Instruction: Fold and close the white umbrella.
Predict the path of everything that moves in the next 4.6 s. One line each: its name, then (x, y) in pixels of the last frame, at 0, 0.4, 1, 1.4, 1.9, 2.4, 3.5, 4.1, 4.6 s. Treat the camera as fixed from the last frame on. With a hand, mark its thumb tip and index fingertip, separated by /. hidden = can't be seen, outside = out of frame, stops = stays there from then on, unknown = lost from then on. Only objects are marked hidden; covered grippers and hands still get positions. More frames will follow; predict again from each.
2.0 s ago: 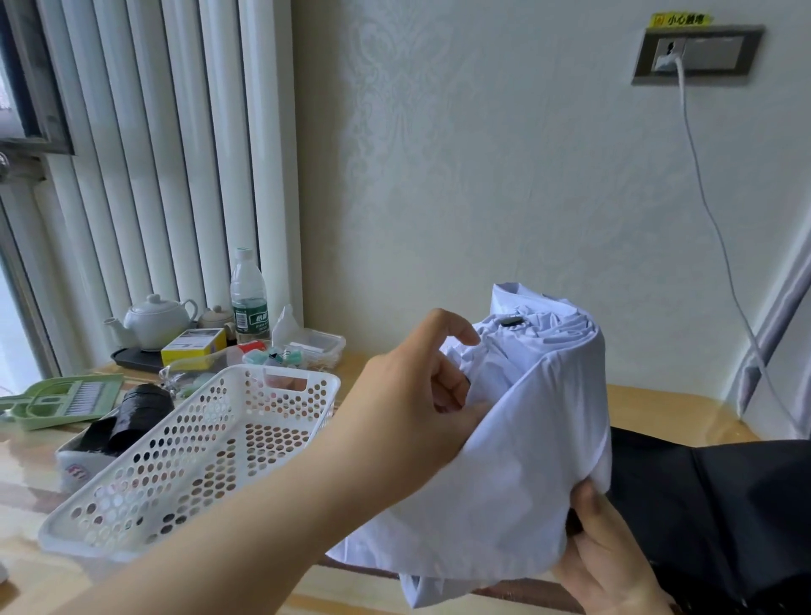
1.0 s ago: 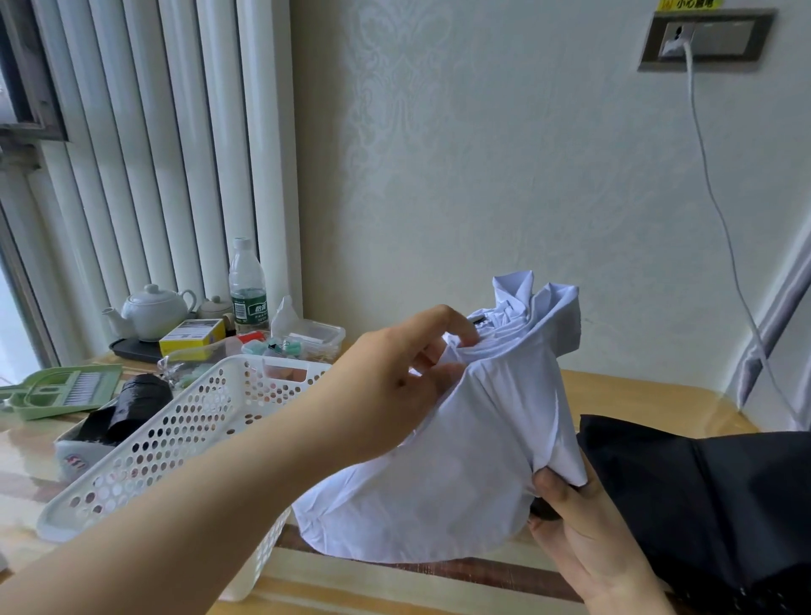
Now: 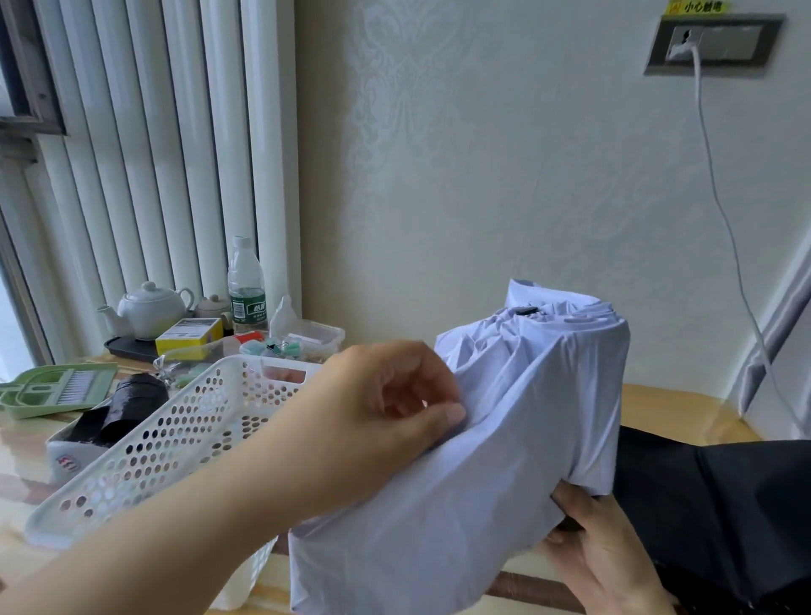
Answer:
white folding umbrella: (513, 431) (539, 433) (498, 439) (514, 433) (520, 438) (498, 434) (523, 434) (528, 431) (519, 430)
left hand: (469, 418)/(465, 399) (483, 477)/(517, 466) (509, 364)/(471, 374) (494, 325)/(441, 392) (477, 367)/(508, 370) (499, 336)/(475, 353) (467, 409)/(483, 372) (510, 396)/(504, 354) (477, 381)/(458, 403)
right hand: (579, 527)/(542, 476) (530, 504)/(512, 474) (555, 539)/(515, 443) (566, 534)/(524, 431) (549, 526)/(507, 449) (534, 513)/(506, 432) (559, 494)/(549, 433) (554, 495)/(552, 425) (565, 495)/(543, 417)

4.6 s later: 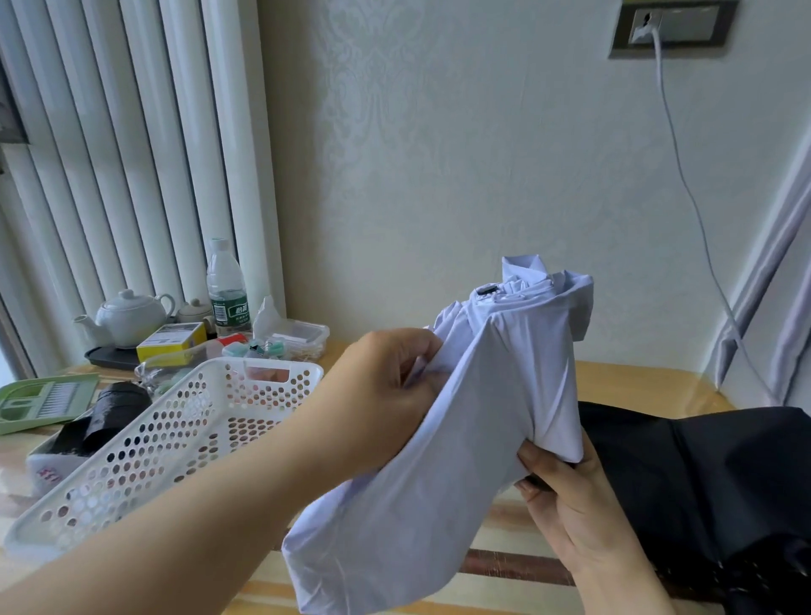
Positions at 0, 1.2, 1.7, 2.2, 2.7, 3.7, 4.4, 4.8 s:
white folding umbrella: (488, 412) (501, 412) (514, 415) (490, 408) (483, 406) (512, 404) stops
left hand: (446, 367)/(428, 390) (466, 366)/(452, 379) (451, 354)/(480, 342) (454, 362)/(434, 375) (449, 362)/(445, 336) (491, 335)/(481, 325) (487, 350)/(471, 382) (479, 367)/(472, 366)
right hand: (532, 471)/(514, 399) (552, 464)/(527, 404) (570, 469)/(545, 416) (531, 466)/(511, 400) (545, 489)/(508, 417) (544, 442)/(543, 397) (558, 445)/(538, 394) (566, 460)/(539, 404)

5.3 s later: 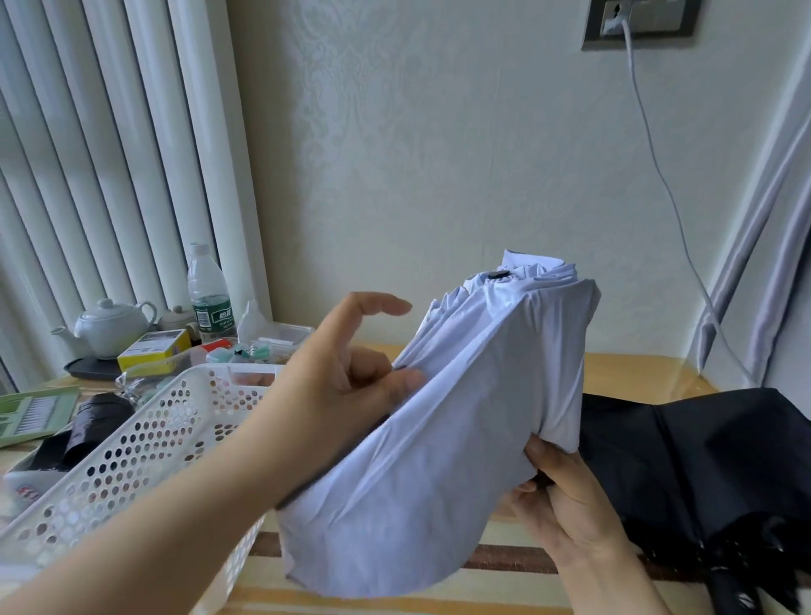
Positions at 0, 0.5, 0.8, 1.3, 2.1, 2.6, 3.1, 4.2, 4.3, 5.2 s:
white folding umbrella: (482, 406) (463, 408) (456, 422) (436, 423) (445, 421) (449, 420) (458, 413) (497, 393) (500, 386) (477, 399)
left hand: (443, 369)/(419, 322) (440, 318)/(430, 329) (436, 330)/(419, 334) (422, 318)/(412, 307) (413, 357)/(414, 367) (428, 380)/(404, 368) (407, 366)/(427, 360) (356, 443)/(364, 412) (325, 437)/(336, 383) (365, 436)/(372, 393)
right hand: (547, 469)/(503, 414) (525, 493)/(479, 426) (518, 507)/(473, 433) (482, 499)/(457, 441) (498, 491)/(472, 424) (491, 487)/(469, 412) (503, 478)/(478, 411) (523, 448)/(526, 402) (520, 441)/(526, 399) (514, 457)/(499, 401)

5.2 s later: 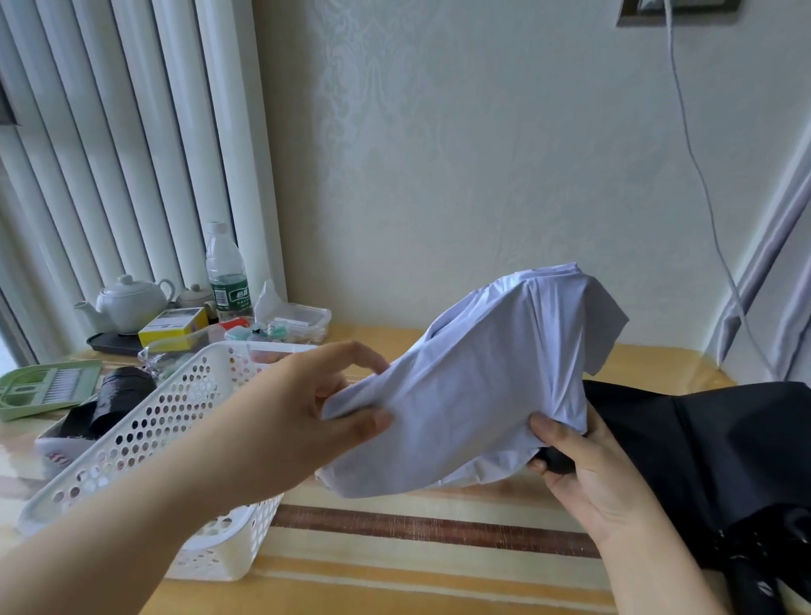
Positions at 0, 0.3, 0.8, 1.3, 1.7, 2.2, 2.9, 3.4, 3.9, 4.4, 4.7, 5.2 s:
white folding umbrella: (507, 380) (515, 373) (507, 366) (496, 367) (496, 372) (507, 372) (500, 373) (465, 409) (451, 411) (439, 426) (428, 450) (419, 439)
left hand: (397, 412)/(403, 370) (374, 447)/(350, 466) (320, 414)/(286, 390) (349, 421)/(341, 385) (347, 437)/(342, 396) (339, 407)/(297, 463) (363, 463)/(356, 369) (468, 362)/(435, 385) (434, 374)/(417, 371) (424, 370)/(426, 264) (395, 420)/(439, 346) (398, 389)/(417, 349)
right hand: (545, 438)/(524, 385) (552, 436)/(535, 385) (551, 435)/(533, 385) (557, 385)/(529, 351) (550, 386)/(527, 375) (568, 382)/(551, 377) (565, 386)/(546, 391) (564, 452)/(507, 397) (554, 471)/(507, 438) (519, 501)/(490, 470) (497, 505)/(477, 477) (479, 465)/(487, 342)

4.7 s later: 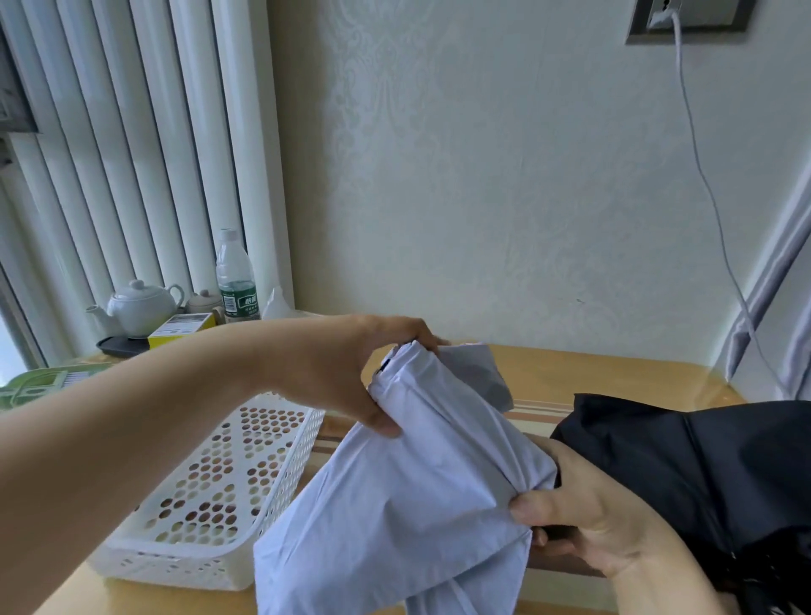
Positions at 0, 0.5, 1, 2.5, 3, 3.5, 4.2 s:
white folding umbrella: (437, 463) (428, 452) (446, 423) (432, 423) (432, 433) (442, 424) (556, 340)
left hand: (405, 432)/(449, 359) (407, 401)/(427, 361) (382, 378)/(365, 355) (423, 370)/(406, 344) (407, 343)/(403, 345) (396, 320)/(362, 314) (503, 381)/(505, 393)
right hand: (507, 522)/(486, 492) (490, 480)/(497, 355) (489, 446)/(493, 380) (451, 431)/(440, 429) (470, 438)/(482, 354) (476, 431)/(486, 376) (570, 366)/(604, 327)

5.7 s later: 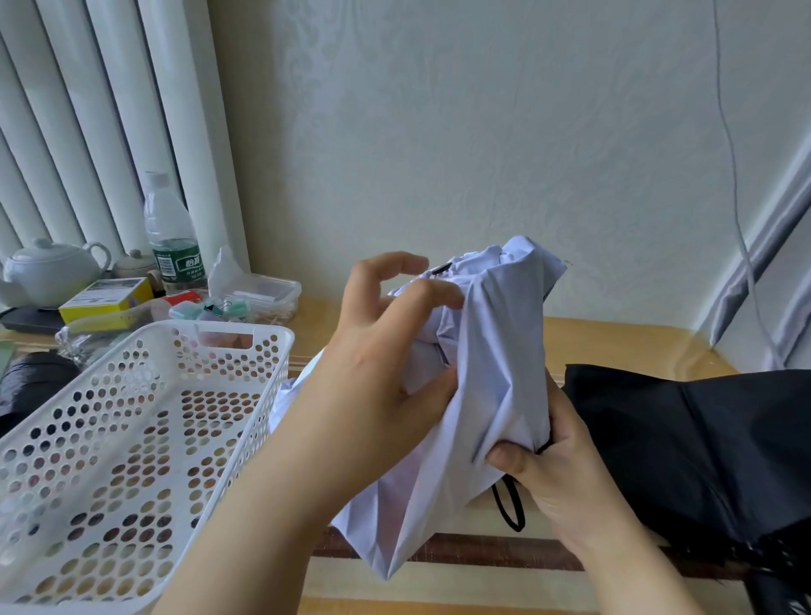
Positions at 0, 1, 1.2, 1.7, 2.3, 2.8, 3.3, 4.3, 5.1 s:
white folding umbrella: (475, 387) (472, 390) (478, 386) (501, 397) (495, 378) (495, 369) (449, 402) (502, 380) (490, 393)
left hand: (463, 363)/(467, 309) (417, 351)/(447, 338) (429, 352)/(443, 356) (479, 374)/(450, 374) (450, 347)/(458, 295) (468, 391)/(490, 366) (410, 341)/(408, 362) (441, 348)/(447, 337) (467, 360)/(439, 362)
right hand: (483, 454)/(480, 355) (500, 432)/(491, 345) (496, 440)/(509, 346) (548, 454)/(510, 373) (528, 438)/(525, 353) (507, 432)/(521, 339) (469, 463)/(488, 374) (517, 470)/(513, 405) (537, 494)/(498, 444)

